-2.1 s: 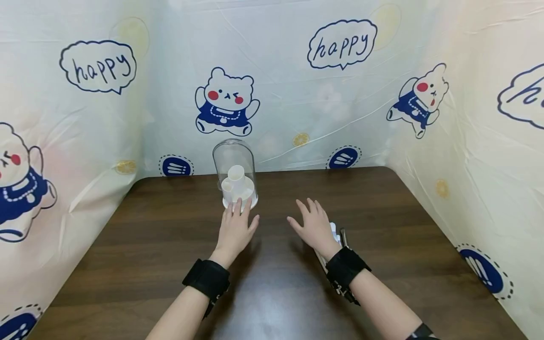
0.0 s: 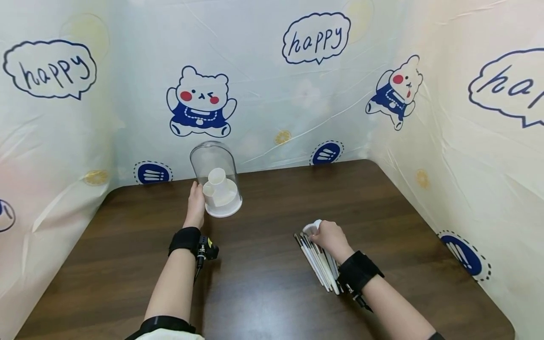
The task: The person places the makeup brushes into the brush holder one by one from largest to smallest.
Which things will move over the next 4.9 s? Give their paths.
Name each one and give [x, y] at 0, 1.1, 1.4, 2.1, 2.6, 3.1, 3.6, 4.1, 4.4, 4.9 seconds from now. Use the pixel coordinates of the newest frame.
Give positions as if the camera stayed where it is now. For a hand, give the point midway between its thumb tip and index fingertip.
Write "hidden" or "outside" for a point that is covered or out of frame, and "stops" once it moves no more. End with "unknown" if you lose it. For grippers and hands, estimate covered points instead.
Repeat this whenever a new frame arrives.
white brush holder with clear dome: [217, 181] [217, 181] [217, 182] [218, 183] [218, 183] [218, 183] [219, 185] [219, 188] [220, 191] [221, 199]
large fluffy brush with cream handle: [323, 257] [323, 257] [323, 257] [323, 257] [322, 254] [322, 252] [320, 250] [316, 249] [315, 247] [311, 244]
left hand: [187, 182] [188, 179] [188, 181] [193, 183] [194, 184] [194, 186] [194, 189] [195, 194] [195, 198] [197, 208]
right hand: [307, 241] [305, 238] [305, 237] [306, 238] [309, 237] [310, 236] [310, 232] [306, 232] [305, 232] [300, 228]

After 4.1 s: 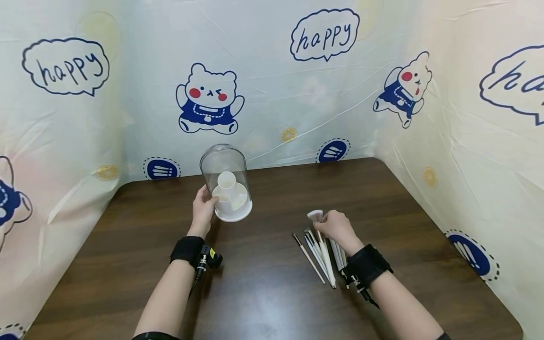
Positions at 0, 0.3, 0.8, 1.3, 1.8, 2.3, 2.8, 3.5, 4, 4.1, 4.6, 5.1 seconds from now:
white brush holder with clear dome: [226, 184] [227, 187] [228, 195] [231, 205] [233, 214] [235, 221] stops
large fluffy brush with cream handle: [322, 246] [321, 244] [317, 240] [314, 239] [312, 239] [310, 240] [310, 238] [284, 209] [257, 193] [252, 195] [244, 205] [240, 214]
left hand: [203, 190] [203, 194] [204, 204] [206, 215] [209, 227] [210, 235] [204, 237] [200, 223] stops
right hand: [312, 229] [311, 229] [306, 225] [301, 221] [300, 221] [298, 221] [297, 219] [279, 192] [257, 180] [251, 184] [236, 206] [233, 219]

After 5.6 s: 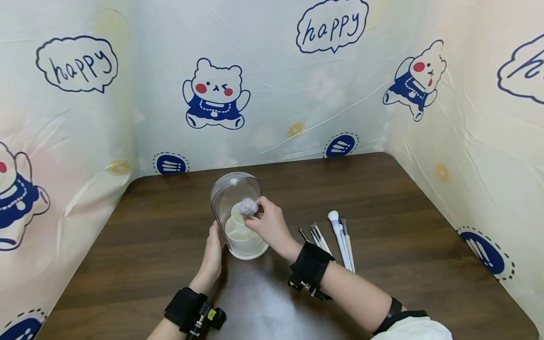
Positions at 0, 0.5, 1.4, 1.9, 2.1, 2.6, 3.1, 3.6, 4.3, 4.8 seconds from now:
lavender makeup brush: [340, 238] [340, 238] [340, 238] [340, 238] [336, 240] [336, 239] [334, 238] [333, 238] [323, 206] [287, 191]
right hand: [240, 216] [241, 215] [309, 199] [326, 220] [326, 222] [323, 224] [321, 225] [322, 224] [317, 193] [288, 178]

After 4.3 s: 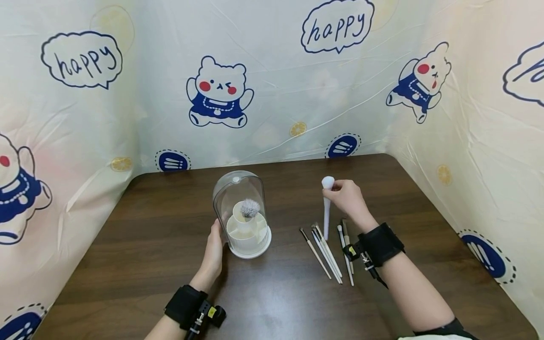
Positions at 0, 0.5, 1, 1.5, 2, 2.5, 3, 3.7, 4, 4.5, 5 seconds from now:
lavender makeup brush: [327, 206] [294, 190] [266, 208] [259, 222] [259, 224] [256, 228] [259, 227] [265, 221] stops
right hand: [319, 194] [291, 177] [262, 198] [249, 218] [248, 223] [245, 229] [245, 231] [254, 244] stops

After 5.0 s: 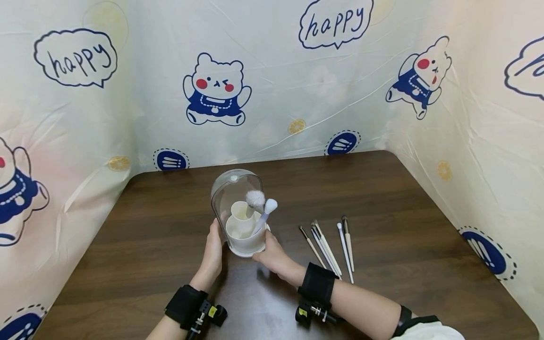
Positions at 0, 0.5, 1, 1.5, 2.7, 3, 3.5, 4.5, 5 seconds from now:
right hand: [252, 243] [253, 240] [253, 238] [256, 237] [255, 238] [255, 234] [256, 237] [260, 232] [261, 236]

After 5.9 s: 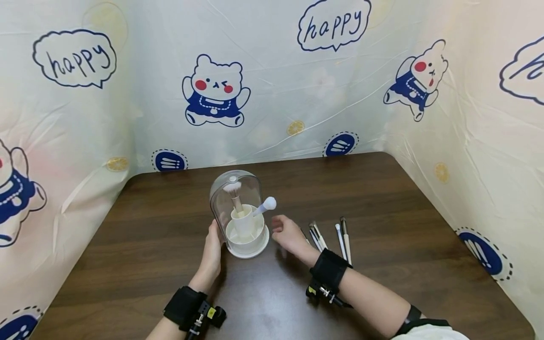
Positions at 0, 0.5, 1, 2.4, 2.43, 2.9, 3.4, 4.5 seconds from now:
dark-tipped brush with beige handle: [347, 242] [347, 242] [346, 244] [327, 199] [325, 199] [275, 196] [262, 217] [262, 222]
right hand: [266, 229] [310, 214] [338, 225] [326, 182] [322, 181] [275, 181] [258, 204] [260, 211]

